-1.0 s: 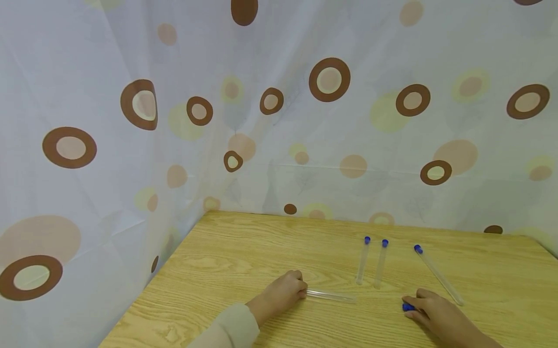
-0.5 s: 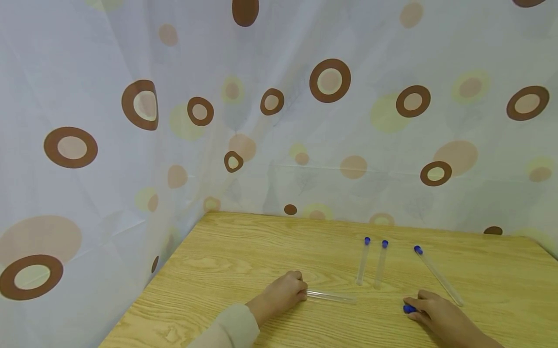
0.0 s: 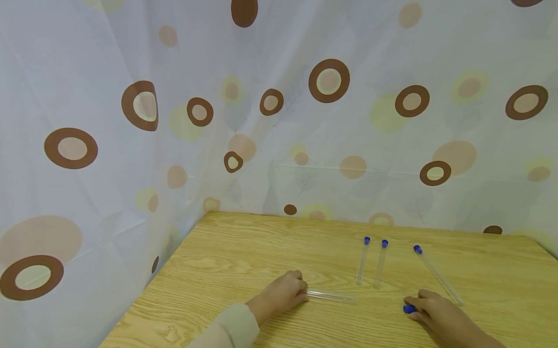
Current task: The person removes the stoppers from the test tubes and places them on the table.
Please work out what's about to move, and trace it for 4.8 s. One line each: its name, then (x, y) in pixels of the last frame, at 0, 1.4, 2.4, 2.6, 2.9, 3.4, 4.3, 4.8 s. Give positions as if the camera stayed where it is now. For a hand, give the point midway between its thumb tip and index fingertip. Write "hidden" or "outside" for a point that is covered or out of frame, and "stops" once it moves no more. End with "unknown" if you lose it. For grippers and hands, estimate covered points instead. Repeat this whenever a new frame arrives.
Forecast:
left hand: (313, 293) (334, 271) (353, 269) (355, 269) (359, 273) (364, 274) (363, 274) (358, 272)
right hand: (408, 305) (402, 285) (383, 271) (382, 269) (381, 267) (377, 264) stops

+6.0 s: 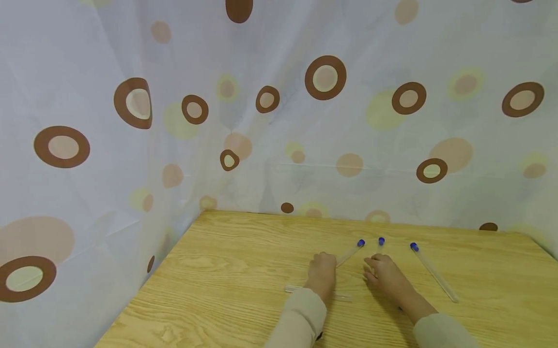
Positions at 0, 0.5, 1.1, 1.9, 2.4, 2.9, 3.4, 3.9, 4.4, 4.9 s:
clear test tube: (342, 260) (332, 260) (326, 262) (322, 264) stops
blue stopper: (361, 244) (356, 247) (353, 250) (351, 257) (349, 262) (349, 265) (349, 266) (351, 268) (351, 266) (355, 265)
left hand: (333, 266) (320, 264) (316, 265) (312, 264) (305, 262) (304, 262) (308, 261) stops
right hand: (367, 263) (362, 259) (352, 257) (349, 258) (347, 259) (350, 268) (350, 268) (351, 268) (350, 266) (351, 264)

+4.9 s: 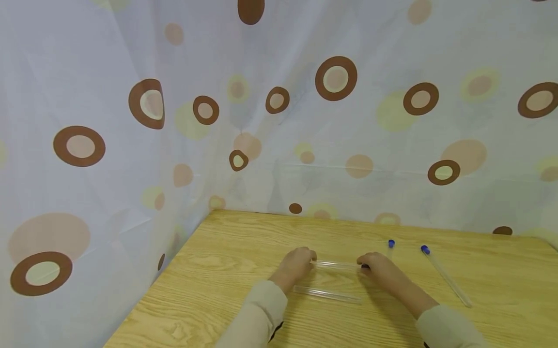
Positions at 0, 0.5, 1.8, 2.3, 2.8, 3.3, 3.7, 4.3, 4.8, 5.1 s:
clear test tube: (330, 265) (333, 266) (336, 277) (337, 285) (336, 294) (337, 304) (339, 311) stops
blue stopper: (364, 267) (369, 270) (378, 284) (380, 292) (379, 300) (381, 312) (382, 318) stops
left hand: (319, 261) (322, 262) (327, 273) (327, 280) (324, 288) (325, 299) (326, 302) (337, 306) stops
right hand: (361, 265) (365, 269) (374, 283) (376, 291) (374, 298) (375, 309) (377, 314) stops

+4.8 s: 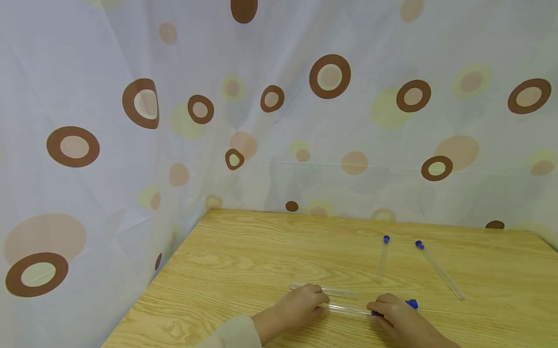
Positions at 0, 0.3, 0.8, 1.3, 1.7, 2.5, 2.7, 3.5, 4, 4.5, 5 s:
blue stopper: (376, 313) (376, 314) (375, 316) (377, 316) (378, 315) (380, 315) (380, 316) (380, 318) (383, 319) (389, 319) (402, 323)
right hand: (370, 310) (370, 310) (370, 311) (372, 312) (375, 314) (376, 314) (375, 315) (375, 317) (378, 317) (385, 316) (396, 319)

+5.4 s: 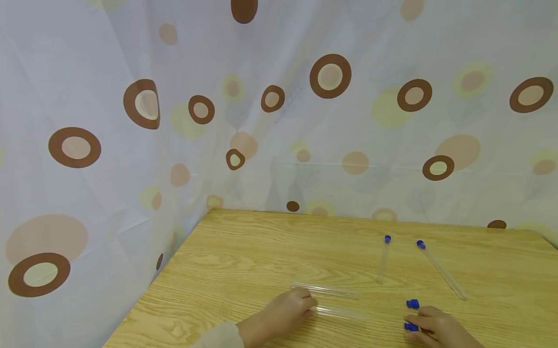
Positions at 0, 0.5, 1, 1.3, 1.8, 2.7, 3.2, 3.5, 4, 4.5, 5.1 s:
right hand: (403, 321) (410, 321) stops

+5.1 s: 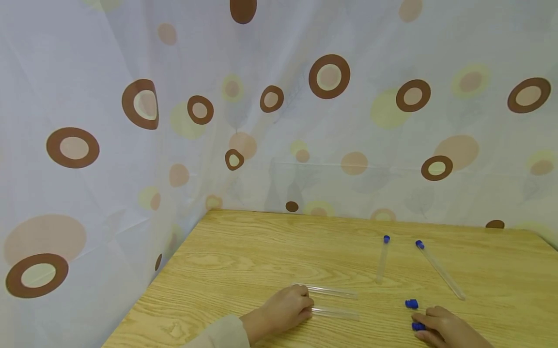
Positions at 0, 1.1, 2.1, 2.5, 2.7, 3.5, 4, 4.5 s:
left hand: (316, 309) (319, 309) (334, 298) (343, 290) (347, 287) (363, 279) (370, 277) (375, 279)
right hand: (413, 319) (410, 315) (413, 300) (409, 293) (410, 292) (408, 284) (405, 279) (400, 272)

